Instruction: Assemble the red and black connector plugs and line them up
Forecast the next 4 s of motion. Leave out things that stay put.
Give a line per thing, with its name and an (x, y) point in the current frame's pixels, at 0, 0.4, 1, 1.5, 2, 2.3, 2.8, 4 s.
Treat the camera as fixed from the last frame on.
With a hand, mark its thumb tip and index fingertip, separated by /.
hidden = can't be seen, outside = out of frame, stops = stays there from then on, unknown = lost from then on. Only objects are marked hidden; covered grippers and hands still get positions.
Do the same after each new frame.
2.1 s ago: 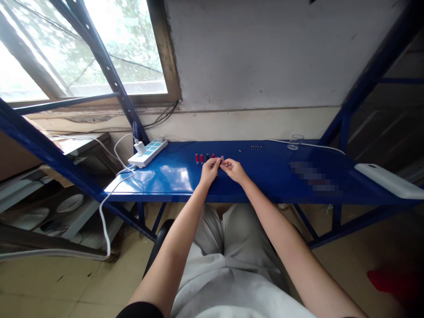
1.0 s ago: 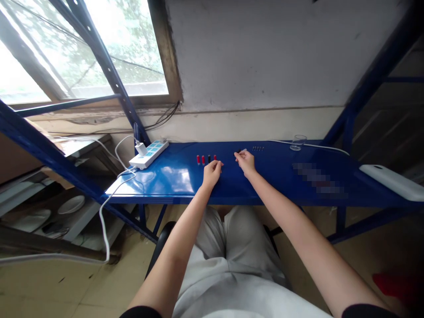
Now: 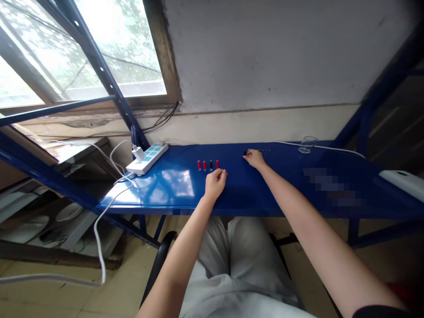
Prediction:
red connector plug: (218, 164) (218, 164) (218, 164) (218, 164) (218, 164) (217, 165) (221, 165) (231, 174)
left hand: (225, 171)/(227, 177) (225, 171)/(227, 177) (225, 171)/(227, 177) (222, 170)/(225, 176) (208, 166)/(214, 171) (210, 167)/(215, 171) (218, 166)/(215, 163) (227, 170)/(227, 170)
right hand: (244, 157)/(246, 157) (243, 157)/(246, 157) (245, 159)/(246, 158) (246, 160)/(248, 155) (229, 169)/(228, 166) (217, 171)/(219, 166) (222, 167)/(223, 166) (235, 167)/(237, 177)

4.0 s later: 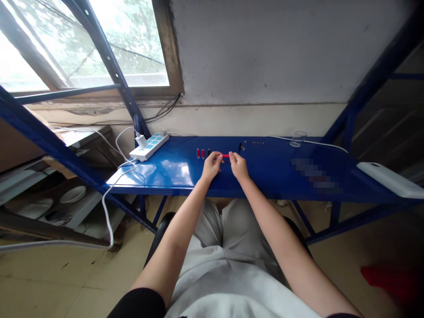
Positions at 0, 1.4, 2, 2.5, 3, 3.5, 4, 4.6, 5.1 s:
red connector plug: (225, 156) (221, 159) (221, 159) (227, 155) (241, 149) (245, 149) (242, 149) stops
right hand: (230, 153)/(232, 163) (222, 160)/(222, 161) (220, 163)/(220, 162) (225, 157)/(225, 158) (239, 153)/(240, 154) (244, 153)/(246, 154) (240, 153)/(241, 153) (239, 153)/(241, 153) (242, 154)/(244, 156)

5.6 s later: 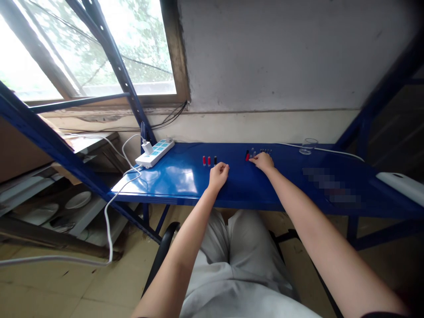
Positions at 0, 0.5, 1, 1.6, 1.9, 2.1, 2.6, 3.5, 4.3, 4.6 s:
black connector plug: (215, 160) (215, 160) (215, 160) (215, 160) (219, 160) (222, 160) (228, 161) (229, 162) stops
left hand: (228, 165)/(229, 171) (216, 162)/(217, 168) (215, 164)/(214, 160) (220, 165)/(215, 157) (221, 161)/(216, 154) (221, 162)/(216, 155) (225, 159)/(228, 158) (226, 161)/(228, 160) (226, 160)/(227, 164) (225, 159)/(225, 166)
right hand: (249, 160)/(252, 163) (249, 160)/(252, 161) (255, 161)/(258, 165) (239, 158)/(237, 162) (237, 161)/(235, 166) stops

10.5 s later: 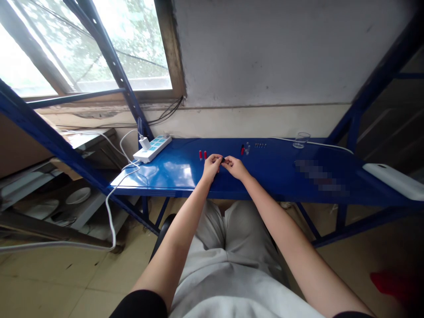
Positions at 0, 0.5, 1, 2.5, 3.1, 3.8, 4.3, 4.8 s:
black connector plug: (223, 160) (231, 155) (245, 155) stops
left hand: (222, 157)/(222, 158) (217, 155)/(218, 158) (216, 156)/(218, 158) (216, 157)/(219, 159) (216, 156)/(219, 158) (201, 155)/(205, 157) (196, 156)/(200, 156) (207, 161)/(204, 152)
right hand: (222, 164)/(223, 163) (229, 157)/(231, 158) (245, 159)/(247, 160) (242, 157)/(244, 158) (247, 157)/(248, 158) (247, 157)/(249, 158) (246, 150)/(248, 150) (232, 156)/(232, 157)

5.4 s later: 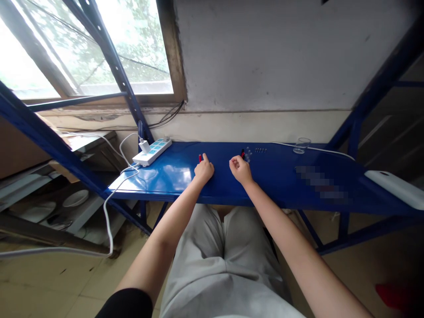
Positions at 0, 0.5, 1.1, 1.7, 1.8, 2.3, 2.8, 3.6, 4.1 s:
red connector plug: (213, 160) (219, 162) (222, 160) (224, 163) (224, 163) (219, 159) (223, 164) stops
left hand: (211, 163)/(205, 154) (217, 156)/(218, 159) (220, 160)/(220, 160) (222, 161)/(222, 161) (222, 161)/(222, 161) (216, 157)/(217, 160) (221, 159)/(220, 162) (222, 160)/(220, 162) (218, 157)/(221, 163)
right hand: (231, 162)/(230, 163) (230, 162)/(230, 163) (229, 161)/(229, 164) (230, 161)/(229, 165) (230, 161)/(229, 164) (233, 159)/(231, 159) (232, 160)/(230, 161) (224, 165)/(223, 167) (222, 168)/(221, 168)

